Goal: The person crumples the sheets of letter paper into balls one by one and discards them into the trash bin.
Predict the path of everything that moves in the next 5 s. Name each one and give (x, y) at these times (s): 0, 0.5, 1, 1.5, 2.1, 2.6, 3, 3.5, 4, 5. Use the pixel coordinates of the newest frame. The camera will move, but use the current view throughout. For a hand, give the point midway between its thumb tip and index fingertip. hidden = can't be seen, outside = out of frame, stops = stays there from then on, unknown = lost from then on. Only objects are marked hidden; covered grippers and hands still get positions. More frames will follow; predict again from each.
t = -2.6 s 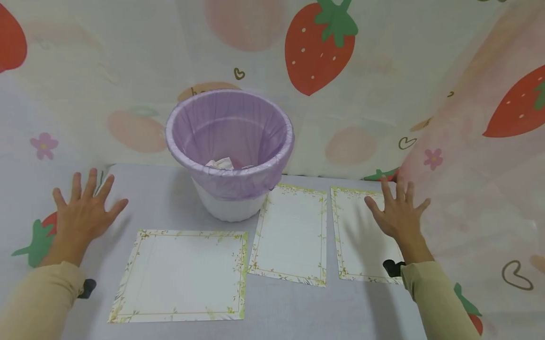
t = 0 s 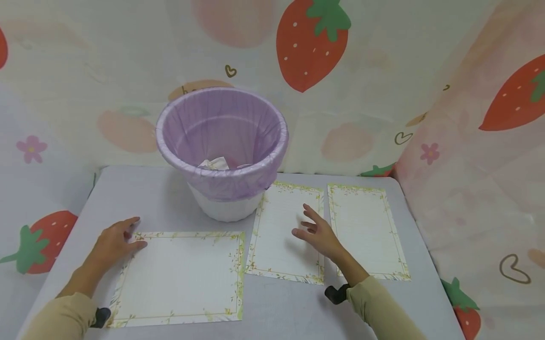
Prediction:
white letter paper with floral border: (181, 277) (181, 277) (181, 277) (181, 277) (184, 277) (180, 267) (177, 267) (200, 257) (235, 251) (256, 233)
left hand: (149, 228) (150, 229) (148, 229) (148, 228) (149, 220) (146, 212) (143, 209) (150, 208) (191, 219) (228, 211)
right hand: (293, 213) (283, 216) (274, 217) (272, 218) (262, 225) (249, 227) (242, 232) (257, 219) (276, 207) (315, 211)

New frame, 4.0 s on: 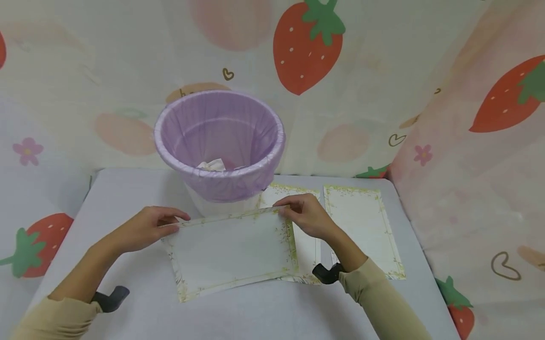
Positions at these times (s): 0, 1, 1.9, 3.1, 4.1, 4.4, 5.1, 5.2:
white letter paper with floral border: (232, 251) (253, 234) (267, 225) (278, 229) (278, 254) (267, 259) (264, 274) (261, 276)
left hand: (188, 220) (225, 212) (230, 209) (237, 213) (233, 211) (236, 215) (249, 227) (250, 227)
right hand: (273, 208) (312, 211) (305, 244) (314, 229) (312, 229) (309, 232) (277, 233) (275, 234)

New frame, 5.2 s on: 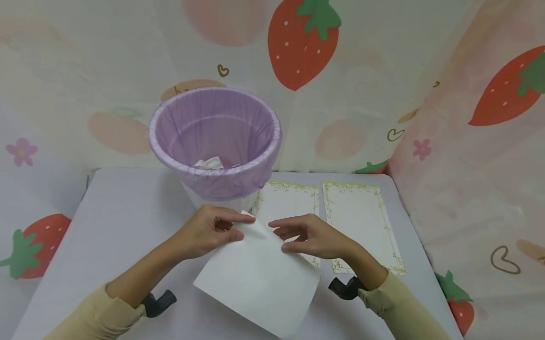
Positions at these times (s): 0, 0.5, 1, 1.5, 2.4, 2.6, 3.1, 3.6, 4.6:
white letter paper with floral border: (260, 274) (261, 274) (262, 270) (272, 259) (276, 263) (274, 263) (273, 263) (265, 248) (258, 251)
left hand: (248, 226) (247, 226) (237, 221) (226, 224) (230, 223) (238, 233) (250, 245) (241, 239) (240, 235)
right hand: (272, 232) (271, 238) (274, 230) (284, 221) (286, 223) (284, 223) (280, 224) (275, 224) (267, 235)

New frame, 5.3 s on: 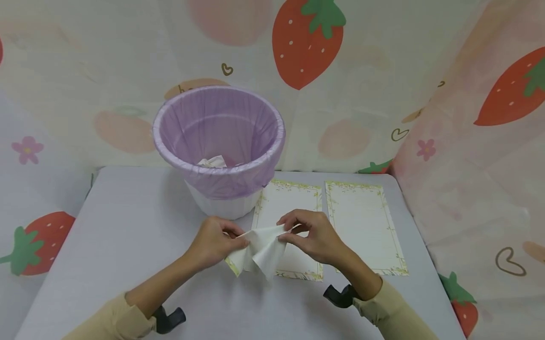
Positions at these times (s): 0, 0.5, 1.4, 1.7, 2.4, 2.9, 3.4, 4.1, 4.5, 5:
white letter paper with floral border: (262, 249) (270, 244) (263, 244) (262, 243) (266, 238) (261, 236) (264, 234) (270, 231) (270, 228) (267, 220)
left hand: (246, 238) (265, 235) (260, 233) (259, 232) (261, 225) (258, 218) (260, 216) (259, 214) (264, 212) (269, 210)
right hand: (278, 230) (277, 217) (270, 220) (270, 219) (266, 229) (260, 231) (264, 231) (269, 223) (274, 218) (278, 216)

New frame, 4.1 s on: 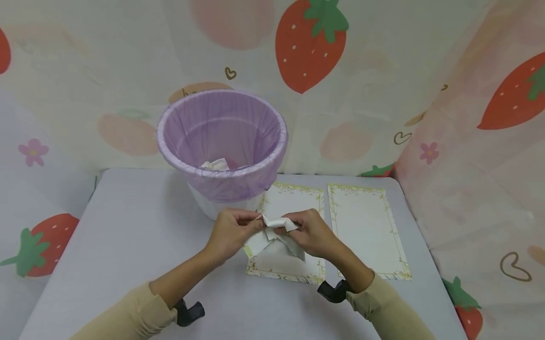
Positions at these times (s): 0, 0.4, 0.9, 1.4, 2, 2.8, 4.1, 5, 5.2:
white letter paper with floral border: (272, 234) (272, 231) (270, 223) (268, 223) (268, 218) (275, 217) (275, 211) (271, 215) (270, 216)
right hand: (271, 225) (276, 221) (280, 219) (275, 218) (273, 214) (275, 214) (274, 208) (271, 215) (270, 216)

